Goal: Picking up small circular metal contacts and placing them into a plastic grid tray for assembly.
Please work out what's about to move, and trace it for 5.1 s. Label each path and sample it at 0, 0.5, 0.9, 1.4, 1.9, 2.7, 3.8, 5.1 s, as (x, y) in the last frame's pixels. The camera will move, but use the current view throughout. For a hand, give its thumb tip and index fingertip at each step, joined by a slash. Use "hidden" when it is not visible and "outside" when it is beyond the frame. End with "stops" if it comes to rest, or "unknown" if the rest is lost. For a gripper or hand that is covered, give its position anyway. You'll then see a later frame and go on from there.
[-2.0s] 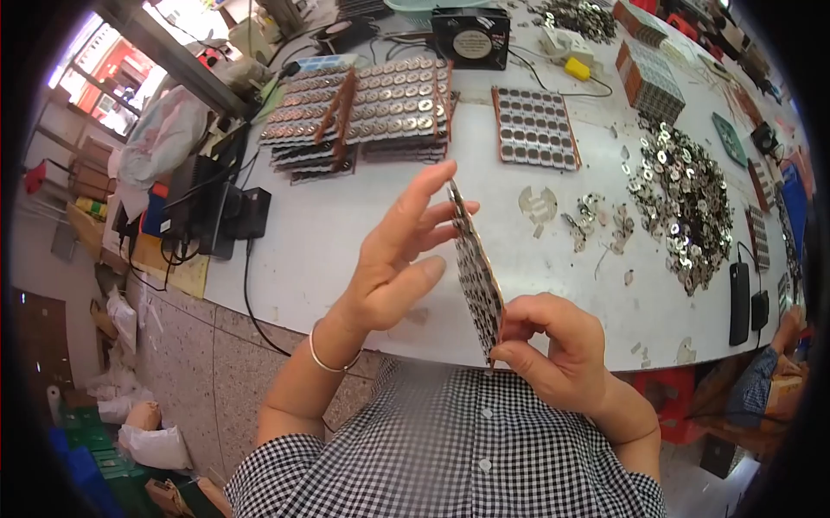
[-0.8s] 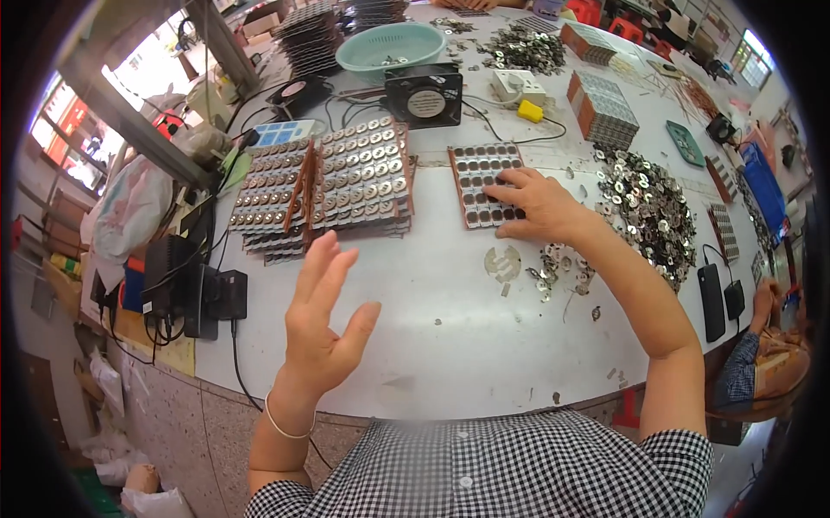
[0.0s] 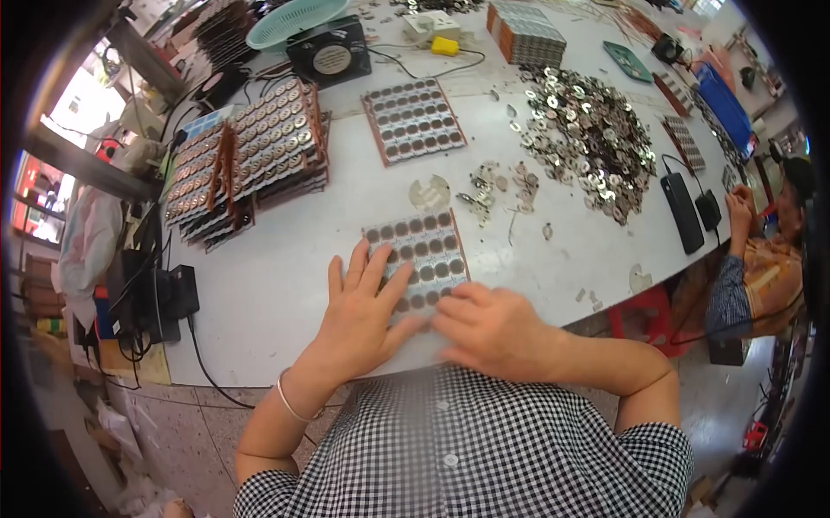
grid tray with dark round slots: (418, 265) (441, 278) (424, 275) (431, 273) (439, 283) stops
small round metal contact: hidden hidden (484, 192) (478, 229) (482, 230) (466, 224) (498, 215) (478, 210)
left hand: (410, 319)/(403, 263) (450, 331)/(444, 264) (438, 334)/(432, 264) (451, 332)/(446, 261) (455, 345)/(453, 270) (462, 349)/(454, 275) unknown
right hand: (454, 346)/(442, 318) (494, 199)/(487, 187) (472, 190)/(465, 180) (484, 231)/(472, 223) (487, 229)/(478, 229) (468, 221)/(467, 215) (513, 218)/(506, 206) (485, 214)/(478, 201)

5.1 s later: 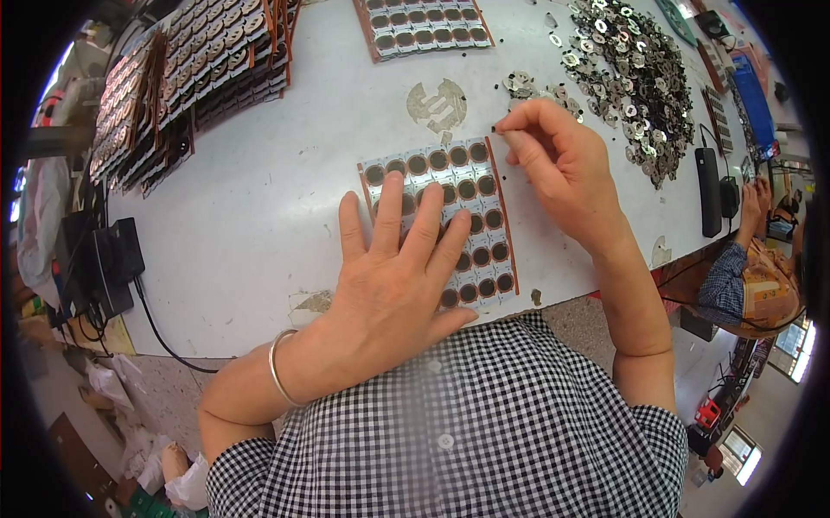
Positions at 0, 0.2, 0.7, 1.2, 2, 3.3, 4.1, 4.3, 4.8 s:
small round metal contact: (501, 133) (509, 143) (516, 164) (529, 150) (567, 57) hidden hidden hidden hidden
small round metal contact: hidden hidden hidden hidden (582, 186) (549, 152) (537, 187) (544, 189) (549, 203)
right hand: (509, 141)/(503, 123) (511, 151)/(511, 106) (512, 165)/(498, 107) (539, 142)/(522, 133) (571, 39)/(566, 31) (554, 154)/(549, 141) (546, 190)/(549, 193) (557, 193)/(558, 190) (553, 210)/(550, 192)

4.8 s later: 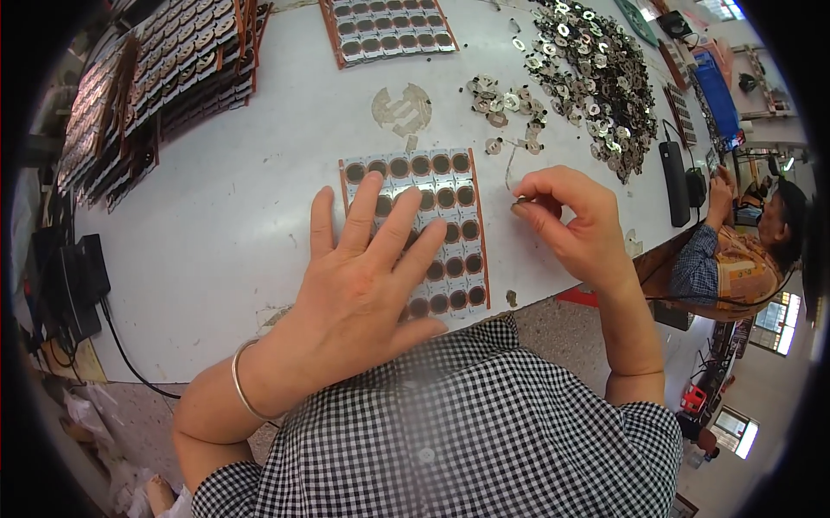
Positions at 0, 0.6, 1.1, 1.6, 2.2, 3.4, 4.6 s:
small round metal contact: (517, 203) (498, 182) (470, 157) (464, 162) (460, 161) (466, 163) (466, 163)
small round metal contact: hidden hidden hidden hidden hidden (518, 136) (492, 168)
right hand: (522, 210)/(519, 192) (504, 173)/(487, 157) (475, 153)/(473, 140) (472, 157)/(470, 156) (466, 170)/(466, 146) (520, 130)/(510, 127) (497, 163)/(486, 146)

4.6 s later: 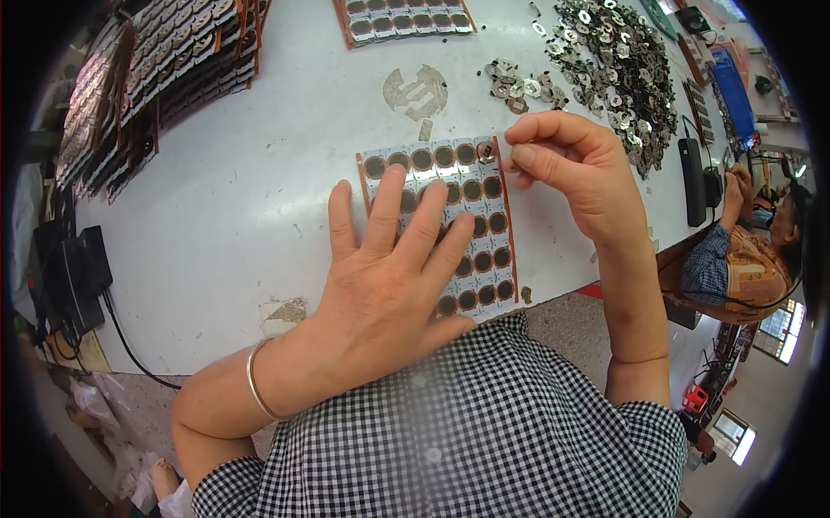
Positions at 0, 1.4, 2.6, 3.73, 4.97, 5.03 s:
small round metal contact: (511, 158) (469, 156) (464, 154) (470, 157) stops
small round metal contact: hidden hidden hidden (495, 146) (448, 159) (448, 159)
right hand: (517, 153)/(505, 134) (483, 144)/(473, 140) (474, 164)/(464, 143) (499, 142)/(484, 125) (563, 144)/(558, 120) (615, 151)/(611, 135)

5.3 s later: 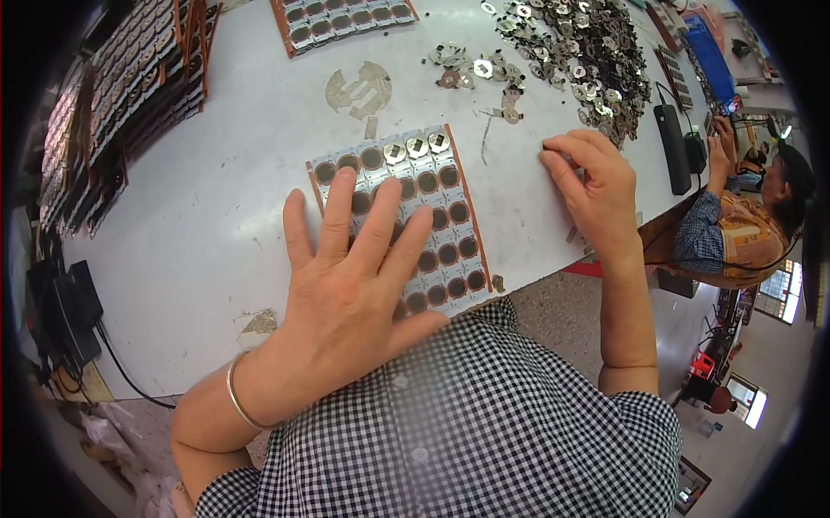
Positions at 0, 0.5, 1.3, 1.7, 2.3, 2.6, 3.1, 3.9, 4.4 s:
small round metal contact: (546, 152) (410, 150) (374, 158) (373, 157) (385, 158) stops
small round metal contact: hidden hidden hidden hidden hidden (516, 111) (508, 115) (540, 131) (538, 130)
right hand: (552, 156)/(553, 141) (430, 144)/(415, 129) (393, 149)/(382, 139) (395, 156)/(391, 137) (408, 165)/(392, 139) (537, 114)/(524, 98) (518, 122)/(512, 101) (556, 111)/(543, 101) (552, 126)/(536, 108)

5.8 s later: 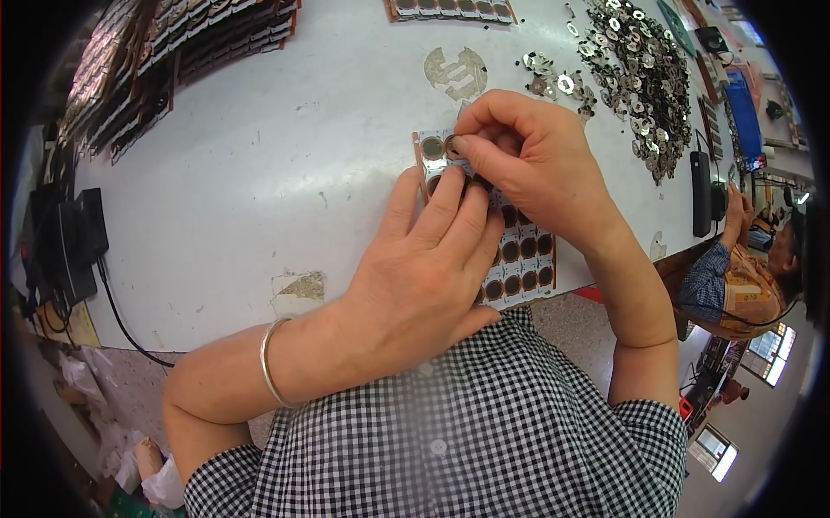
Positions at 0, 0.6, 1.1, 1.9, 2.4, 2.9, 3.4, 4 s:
small round metal contact: hidden hidden hidden (592, 132) (526, 120) (443, 144) (480, 141) (574, 163)
left hand: (480, 312)/(493, 216) (479, 314)/(488, 230) (474, 317)/(488, 227) (482, 318)/(479, 226) (477, 317)/(486, 227) (480, 312)/(491, 230) stops
right hand: (462, 139)/(465, 135) (456, 153)/(461, 125) (548, 122)/(543, 98) (596, 125)/(595, 119) (532, 125)/(521, 107) (450, 141)/(443, 125) (491, 131)/(468, 121) (583, 156)/(550, 136)

